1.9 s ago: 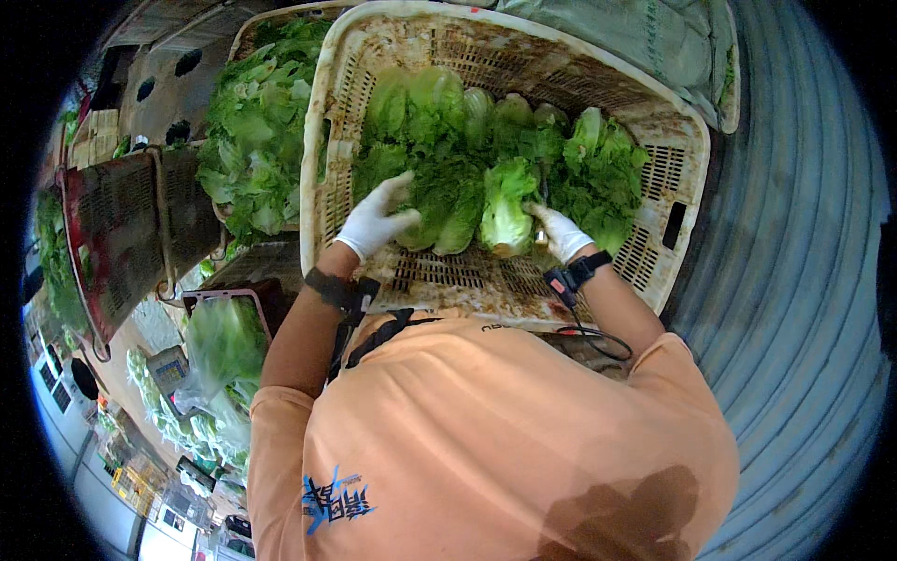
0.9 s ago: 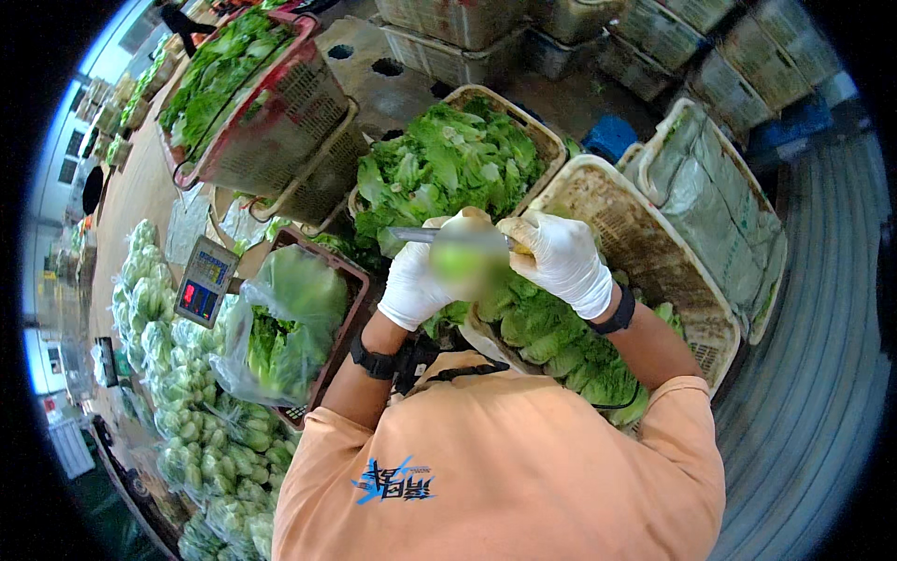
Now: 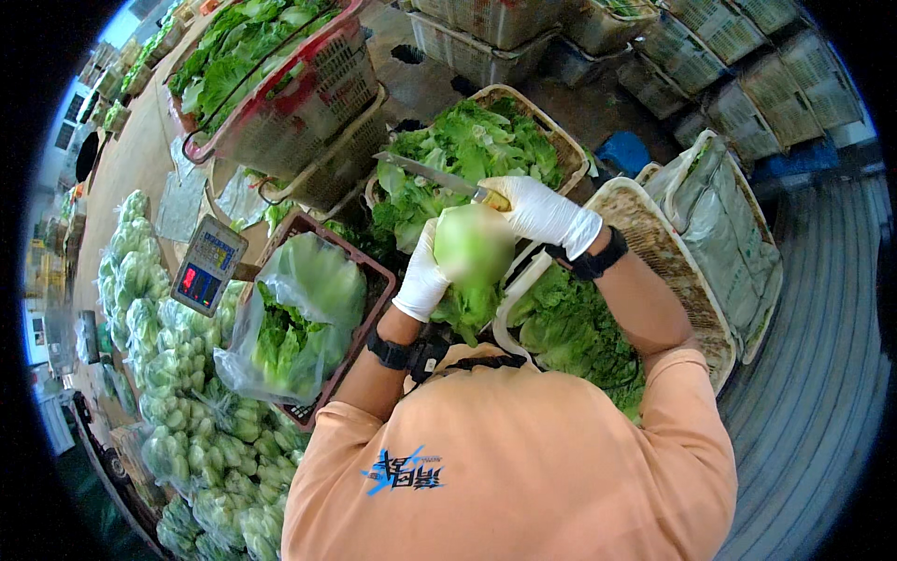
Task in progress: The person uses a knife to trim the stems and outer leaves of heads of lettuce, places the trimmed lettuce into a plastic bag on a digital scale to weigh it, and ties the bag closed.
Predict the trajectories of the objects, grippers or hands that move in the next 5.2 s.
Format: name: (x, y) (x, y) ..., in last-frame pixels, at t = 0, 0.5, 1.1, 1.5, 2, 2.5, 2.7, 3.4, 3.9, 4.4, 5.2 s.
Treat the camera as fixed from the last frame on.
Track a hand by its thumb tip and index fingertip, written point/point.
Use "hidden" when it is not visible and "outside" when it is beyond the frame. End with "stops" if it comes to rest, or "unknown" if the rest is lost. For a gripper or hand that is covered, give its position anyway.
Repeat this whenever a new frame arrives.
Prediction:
knife with yellow handle: (442, 178) (491, 214) (541, 168) (543, 177) (477, 176) (491, 130) (499, 153) (489, 139) (591, 225) (662, 379) (654, 309)
lettuce head with brown-spotted ribs: (471, 264) (460, 257) (556, 260) (502, 270) (475, 307) (465, 292) (477, 273) (453, 293) hidden hidden hidden
left hand: (472, 254)/(461, 212) (417, 221)/(444, 215) (461, 183)/(429, 147) (480, 232)/(485, 206) (453, 249)/(476, 233) (446, 244)/(470, 240) (438, 226)/(459, 214) (424, 227)/(466, 217) (398, 138)/(403, 153) (453, 203)/(466, 204) (463, 249)/(472, 245)
right hand: (475, 222)/(479, 212) (472, 244)/(485, 209) (580, 229)/(531, 227) (531, 227)/(523, 222) (486, 234)/(492, 220) (496, 186)/(491, 177) (486, 204)/(496, 186) (501, 178)/(498, 150) (568, 262)/(571, 248) (658, 383)/(664, 380) (656, 322)/(663, 315)

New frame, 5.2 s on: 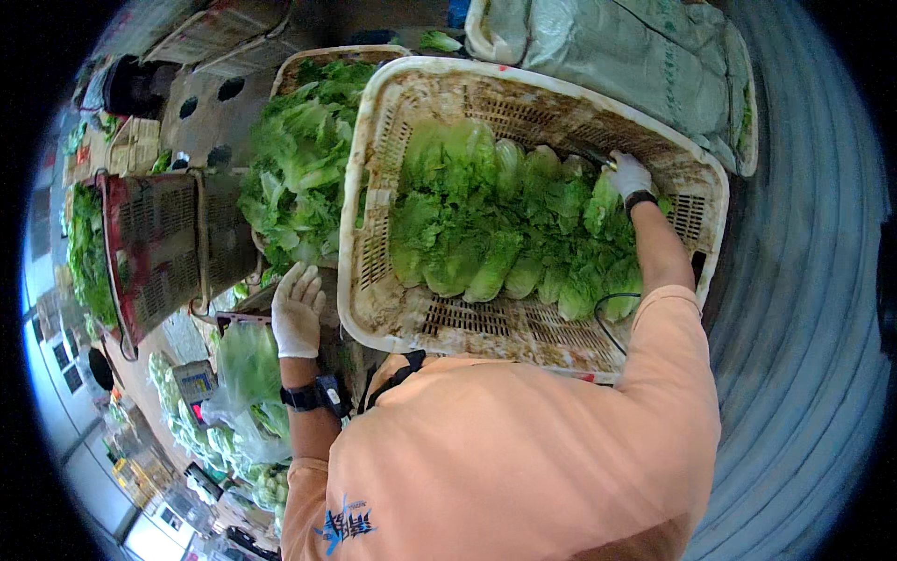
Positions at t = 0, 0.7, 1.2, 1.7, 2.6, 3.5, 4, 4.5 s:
knife with yellow handle: (594, 154) (653, 163) (541, 133) (644, 249) (600, 165) (638, 188) (500, 192) (471, 207)
large green lettuce head: (610, 203) (580, 222) (470, 313) (460, 249) (445, 242) (445, 242) (444, 242) (423, 246)
green lettuce head: hidden hidden hidden (630, 205) (604, 205) (621, 201) (598, 195) (598, 195)
left hand: (284, 283)/(299, 265) (307, 265)/(320, 243) (452, 311)/(476, 257) (459, 241)/(452, 224) (382, 244)/(386, 233) (388, 248)/(395, 239) (429, 224)/(403, 212) (421, 259)/(413, 219)
right hand: (603, 170)/(610, 154) (632, 205)/(635, 185) (523, 213)/(498, 180) (635, 274)/(649, 275) (607, 181)/(618, 169) (636, 210)/(649, 186) (497, 223)/(501, 219) (452, 238)/(449, 229)

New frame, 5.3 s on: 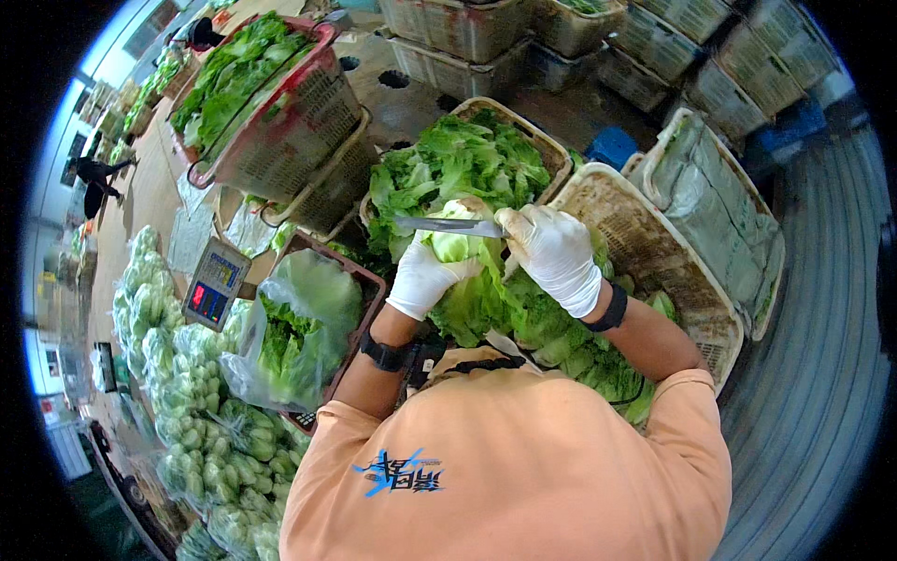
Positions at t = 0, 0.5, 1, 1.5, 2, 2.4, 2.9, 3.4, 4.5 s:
knife with yellow handle: (455, 226) (498, 176) (444, 176) (538, 156) (548, 182) (506, 219) (520, 149) (556, 211) (486, 197)
large green lettuce head: (465, 266) (437, 247) (445, 241) (515, 250) (449, 226) (437, 219) (408, 225) (435, 213) (286, 352)
left hand: (481, 267)/(457, 218) (439, 249)/(407, 208) (406, 209)/(423, 200) (432, 183)/(398, 160) (390, 226)/(400, 206) (389, 236)/(374, 211) (354, 245)/(340, 217) (357, 246)/(370, 196) (256, 394)/(244, 387)
right hand: (512, 228)/(508, 219) (507, 190)/(502, 189) (442, 229)/(463, 188) (542, 205)/(511, 200) (513, 225)/(501, 192) (489, 232)/(496, 206) (505, 174)/(499, 187) (508, 244)/(508, 204) (454, 237)/(446, 213)

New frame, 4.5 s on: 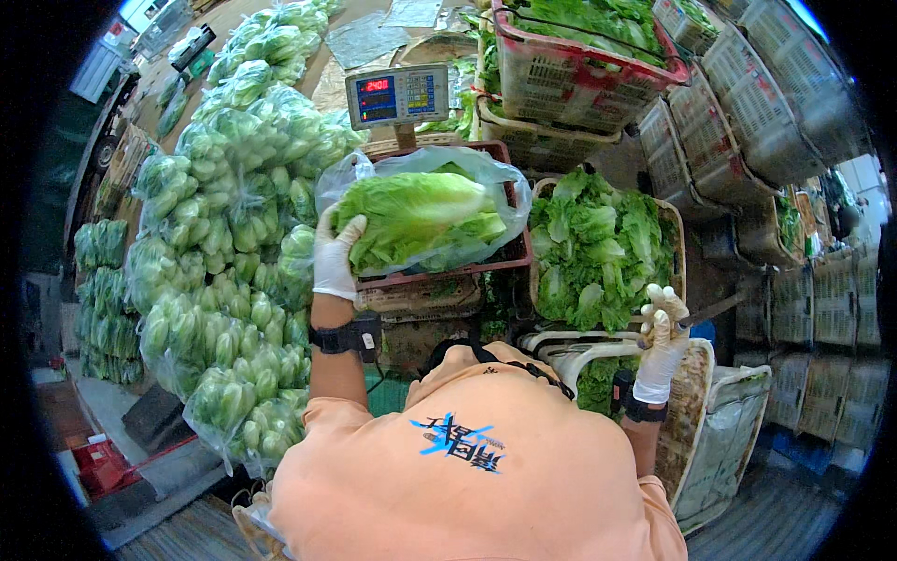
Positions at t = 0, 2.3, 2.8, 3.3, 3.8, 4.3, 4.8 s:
large green lettuce head: (413, 215) (440, 212) (440, 212) (431, 183) (422, 188) (432, 196) (432, 182)
clear plastic bag of lettuce: (442, 217) (418, 211) stops
left hand: (364, 218)/(353, 199) (303, 249)/(311, 237) (323, 234)/(324, 203) (389, 221)/(393, 215) (388, 191)/(418, 178) (399, 186)/(424, 175) (410, 184)/(431, 178)
right hand: (661, 310)/(665, 290) (480, 235)/(485, 234) (486, 203)/(479, 170) (450, 186)/(462, 173) (461, 204)/(476, 186) (603, 183)/(593, 173) (470, 207)/(475, 189)

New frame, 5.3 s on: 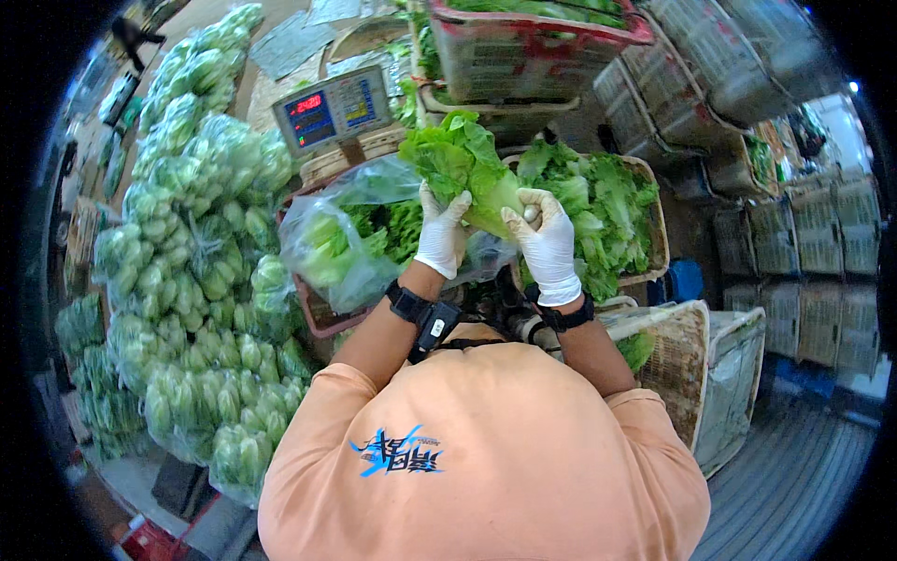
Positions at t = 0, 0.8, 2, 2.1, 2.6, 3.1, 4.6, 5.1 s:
large green lettuce head: (465, 171) (587, 181) (585, 187) (587, 187) (592, 177) (610, 171) (560, 156) (493, 154)
left hand: (465, 194)/(440, 172) (577, 178)/(605, 179) (589, 180)/(589, 181) (589, 179)/(590, 181) (599, 198)/(597, 192) (599, 191)/(607, 189) (568, 164)/(579, 154) (371, 223)/(310, 206)
right hand: (506, 214)/(521, 201) (615, 234)/(613, 236) (620, 240)/(640, 226) (621, 239)/(641, 226) (631, 231)/(644, 222) (631, 241)/(636, 237) (626, 233)/(625, 213) (470, 247)/(451, 222)

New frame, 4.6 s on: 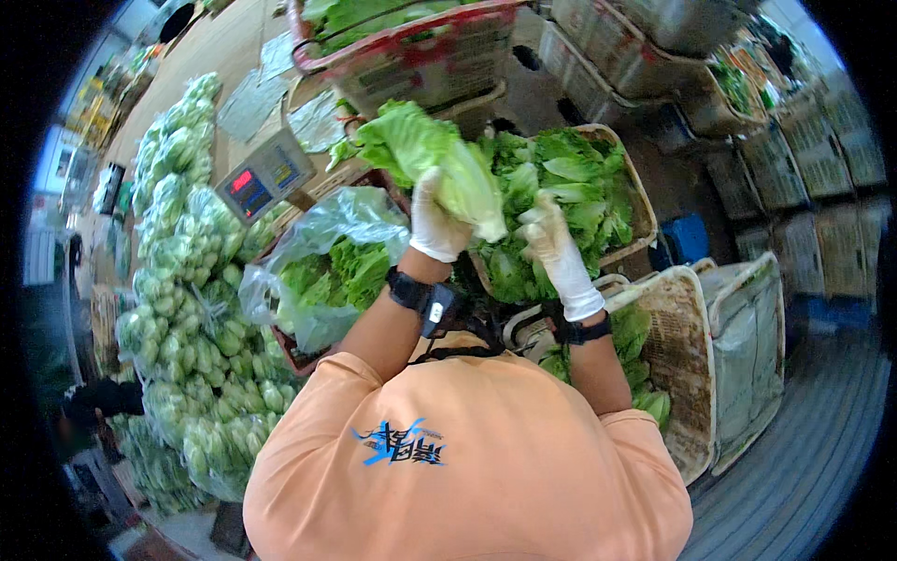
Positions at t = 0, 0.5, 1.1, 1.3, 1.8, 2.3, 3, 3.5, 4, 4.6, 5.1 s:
large green lettuce head: (432, 165) (349, 195) (341, 245) (341, 245) (341, 245) (304, 257) hidden hidden hidden hidden hidden
clear plastic bag of lettuce: (329, 266) (329, 266) (314, 283) (315, 280) (331, 271) (293, 285) (279, 274) (325, 239) (322, 271) (304, 277) (319, 280)
left hand: (440, 172)/(462, 153) (303, 272)/(246, 273) (248, 340)/(244, 325) (249, 346)/(242, 334) (279, 326)/(257, 318) (220, 351)/(235, 322) (159, 306)/(192, 283) (256, 286)/(295, 292) (267, 307)/(272, 311) (269, 301)/(279, 311) (326, 332)/(334, 347)
right hand: (537, 221)/(541, 198) (358, 282)/(345, 261) (402, 214)/(384, 199) (426, 226)/(424, 213) (416, 203)/(440, 173) (384, 184)/(380, 194) (249, 243)/(254, 252) (273, 327)/(241, 270) (344, 272)/(351, 277) (359, 197)/(356, 202) (349, 190)/(346, 198)

